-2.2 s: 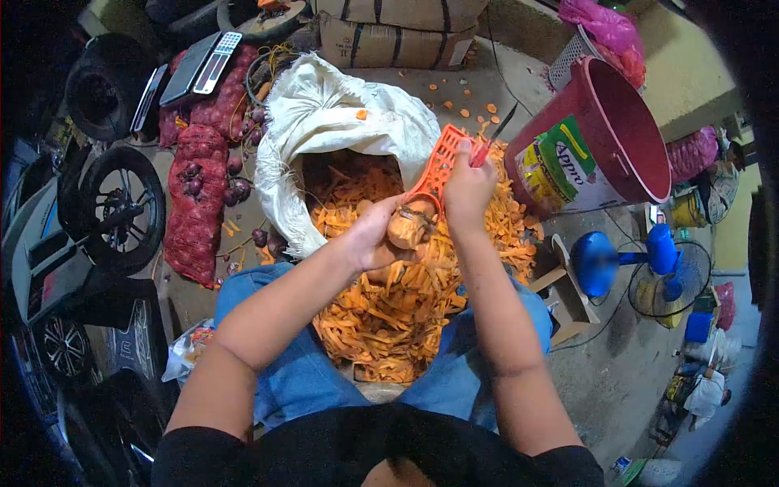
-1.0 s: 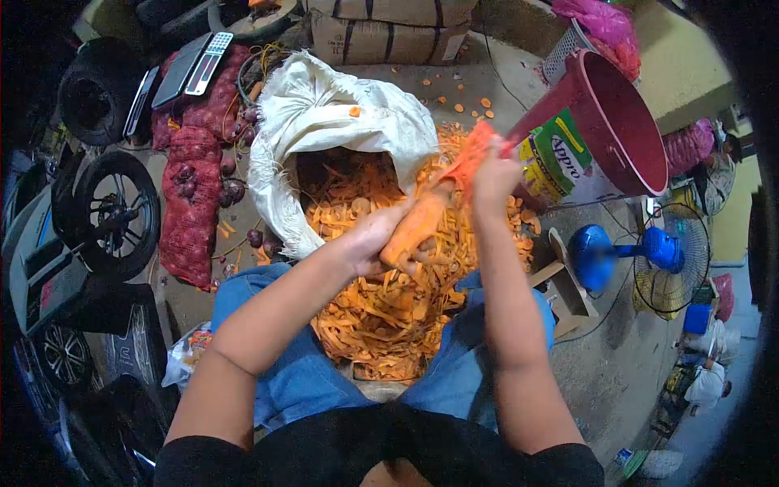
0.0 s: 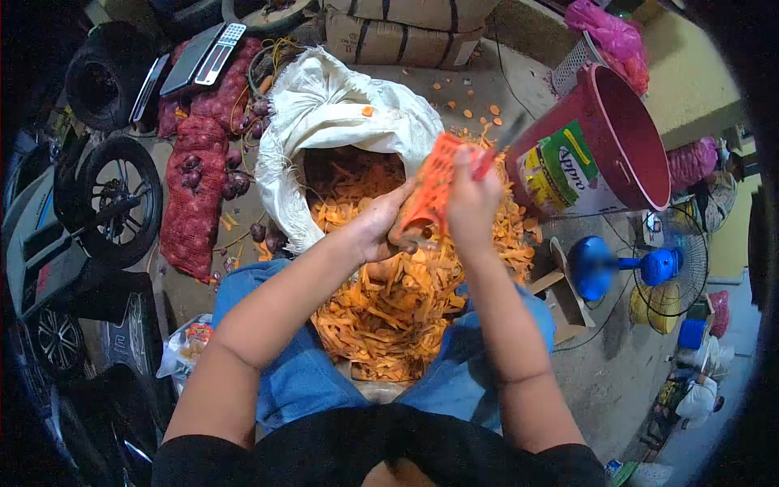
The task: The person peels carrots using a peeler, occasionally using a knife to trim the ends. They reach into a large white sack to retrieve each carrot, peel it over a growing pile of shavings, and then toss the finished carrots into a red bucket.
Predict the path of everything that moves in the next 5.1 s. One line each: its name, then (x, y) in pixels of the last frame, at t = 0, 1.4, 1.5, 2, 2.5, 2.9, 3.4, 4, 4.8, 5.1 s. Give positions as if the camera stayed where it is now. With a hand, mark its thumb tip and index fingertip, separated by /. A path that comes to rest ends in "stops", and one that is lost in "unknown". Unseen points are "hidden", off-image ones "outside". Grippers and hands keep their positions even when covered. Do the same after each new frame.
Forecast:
large orange carrot: (411, 207) (417, 212) (428, 224) (428, 215) (412, 207) (444, 234) (412, 201) (443, 233) (407, 193) (414, 207)
orange plastic peeler: (431, 189) (429, 193) (458, 171) (530, 158) (430, 192) (534, 164) (429, 188) (516, 156) (460, 169) (433, 183)
small red-handled knife: (494, 152) (472, 165) (509, 154) (595, 163) (488, 153) (581, 163) (489, 150) (553, 157) (515, 140) (496, 144)
left hand: (411, 180)/(435, 203) (414, 180)/(441, 191) (425, 193)/(448, 210) (420, 192)/(445, 215) (409, 179)/(438, 189) (429, 209)/(449, 236) (405, 178)/(434, 188) (429, 213)/(448, 234) (397, 170)/(426, 189) (409, 177)/(436, 190)
right hand: (474, 146)/(465, 161) (456, 158)/(453, 171) (497, 141)/(489, 153) (564, 145)/(549, 146) (456, 154)/(450, 165) (561, 149)/(551, 154) (458, 149)/(451, 162) (543, 145)/(537, 154) (490, 135)/(476, 150) (461, 145)/(451, 160)

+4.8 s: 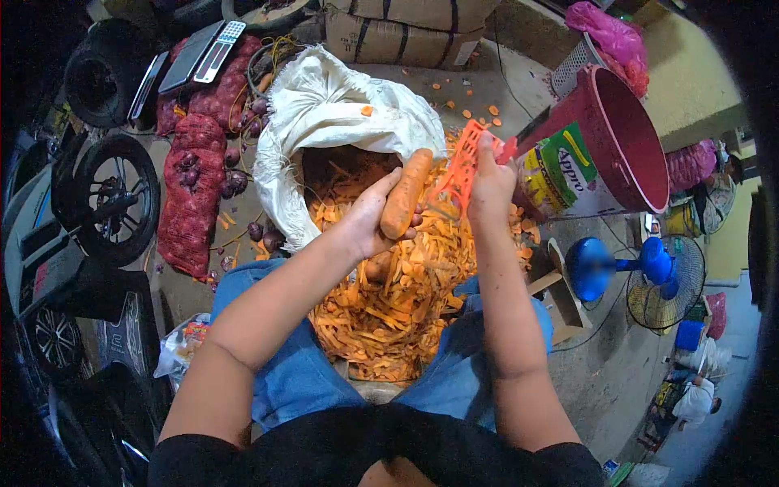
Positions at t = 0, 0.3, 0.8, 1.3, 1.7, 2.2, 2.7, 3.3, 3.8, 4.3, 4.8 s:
large orange carrot: (407, 194) (414, 208) (415, 212) (413, 197) (420, 202) (419, 205) (424, 226) (414, 218) (431, 213) (427, 226) (408, 200)
orange plastic peeler: (460, 170) (433, 184) (431, 192) (435, 188) (440, 187) (476, 164) (461, 172) (428, 191) (529, 162) (480, 168) (430, 190)
small red-handled knife: (516, 141) (497, 146) (489, 149) (498, 150) (494, 153) (533, 150) (519, 152) (491, 155) (590, 164) (538, 152) (495, 156)
left hand: (397, 171)/(426, 190) (409, 178)/(436, 191) (410, 178)/(437, 191) (401, 176)/(434, 185) (407, 182)/(437, 194) (409, 180)/(433, 203) (419, 189)/(441, 211) (414, 174)/(440, 193) (424, 190)/(445, 213) (428, 195)/(445, 215) (406, 174)/(437, 185)
right hand: (491, 136)/(477, 151) (462, 146)/(452, 161) (460, 150)/(450, 163) (463, 148)/(451, 167) (472, 148)/(457, 163) (505, 136)/(495, 145) (499, 143)/(493, 149) (462, 148)/(453, 156) (562, 149)/(546, 154) (516, 141)/(509, 147) (466, 149)/(459, 158)

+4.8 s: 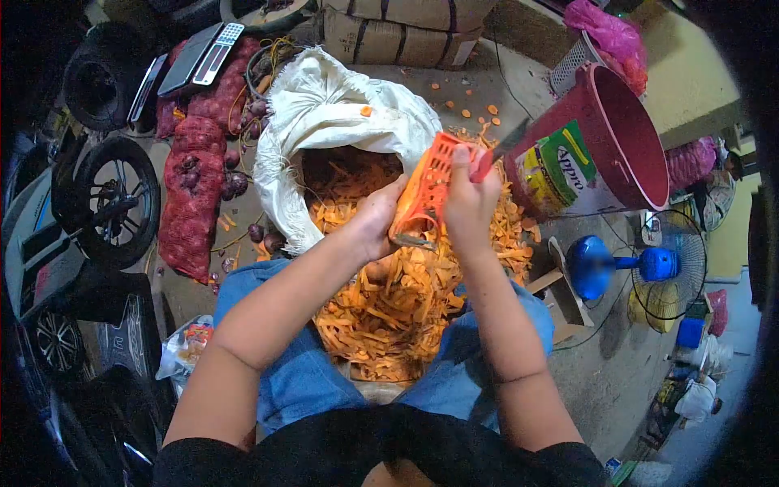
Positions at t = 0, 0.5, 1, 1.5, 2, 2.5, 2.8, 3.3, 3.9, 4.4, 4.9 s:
large orange carrot: (408, 200) (419, 190) (419, 192) (414, 205) (429, 218) (434, 224) (426, 213) (425, 216) (410, 182) (416, 177) (406, 188)
orange plastic peeler: (430, 189) (434, 189) (466, 171) (428, 192) (517, 157) (485, 163) (514, 159) (451, 173) (477, 200) (446, 216) (423, 231)
small red-handled knife: (494, 155) (485, 155) (529, 146) (489, 153) (576, 150) (533, 151) (571, 153) (503, 153) (495, 165) (448, 173) (433, 190)
left hand: (406, 173)/(437, 184) (409, 173)/(438, 185) (408, 173)/(440, 187) (408, 177)/(437, 188) (422, 201)/(442, 218) (425, 201)/(443, 223) (421, 199)/(439, 223) (418, 195)/(438, 213) (413, 203)/(404, 178) (422, 199)/(418, 179) (431, 216)/(427, 196)
right hand: (465, 148)/(458, 157) (463, 149)/(457, 165) (492, 139)/(485, 152) (460, 150)/(454, 163) (543, 142)/(533, 146) (519, 141)/(510, 153) (543, 142)/(530, 148) (482, 144)/(476, 156) (492, 157)/(492, 162) (449, 183)/(455, 182) (417, 202)/(423, 206)

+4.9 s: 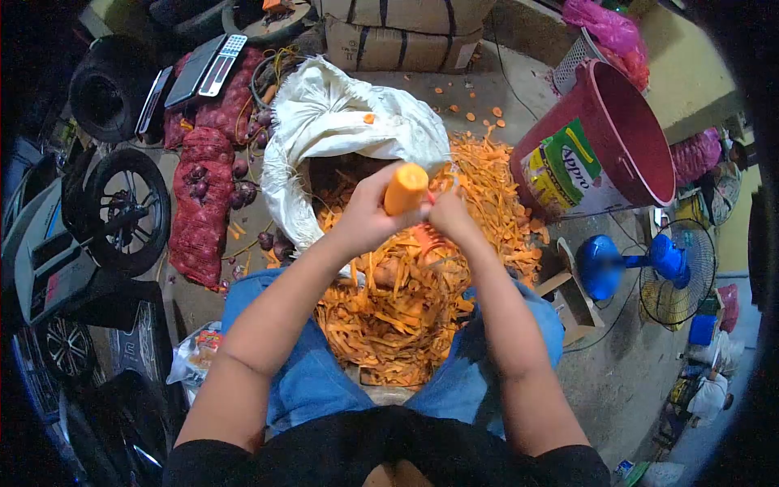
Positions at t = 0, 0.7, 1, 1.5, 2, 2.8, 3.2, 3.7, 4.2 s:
large orange carrot: (404, 194) (412, 189) (398, 178) (402, 193) (390, 195) (389, 193) (395, 201) (383, 182) (385, 181)
orange plastic peeler: (427, 235) (438, 216) (439, 227) (446, 233) (469, 200) (431, 225) (461, 202) (440, 240) (416, 235)
small red-handled knife: (436, 195) (463, 161) (417, 186) (435, 187) (478, 164) (419, 185) (469, 175) (445, 186) (424, 192)
left hand: (429, 220)/(425, 200) (415, 214)/(413, 184) (407, 204)/(403, 185) (412, 214)/(402, 193) (397, 223)/(387, 203) (398, 216)/(387, 204) (399, 227)/(392, 209) (393, 198)/(382, 168) (377, 195)/(381, 172)
right hand: (420, 206)/(427, 211) (445, 169)/(438, 164) (439, 201)/(446, 193) (453, 192)/(460, 191) (469, 176)/(484, 182) (434, 197)/(445, 195) (460, 191)/(468, 192) (443, 201)/(448, 204) (424, 203)/(433, 208)

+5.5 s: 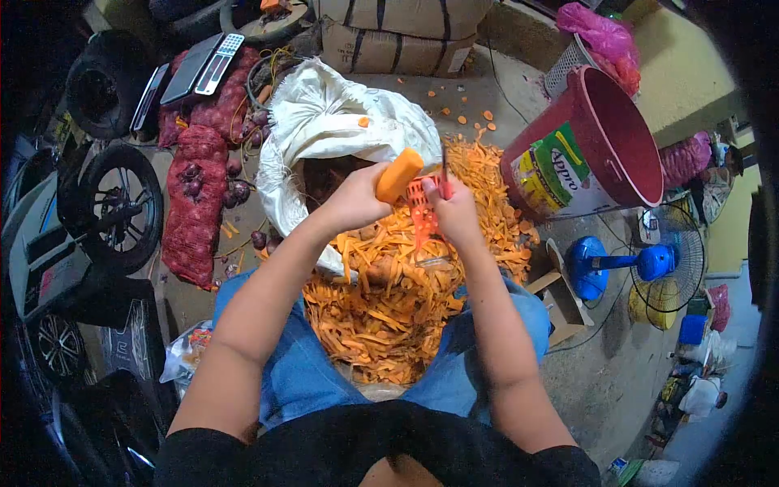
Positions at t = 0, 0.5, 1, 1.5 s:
large orange carrot: (396, 178) (398, 175) (528, 156) (640, 153)
orange plastic peeler: (424, 217) (445, 214) (604, 219) (599, 214)
small red-handled knife: (444, 172) (468, 184) (600, 231) (607, 227)
left hand: (388, 207)/(399, 177) (388, 204)/(401, 172) (397, 247)/(398, 243) (532, 141)/(551, 125)
right hand: (426, 181)/(426, 188) (453, 187)/(454, 183) (626, 215)/(616, 206) (618, 207)/(609, 197)

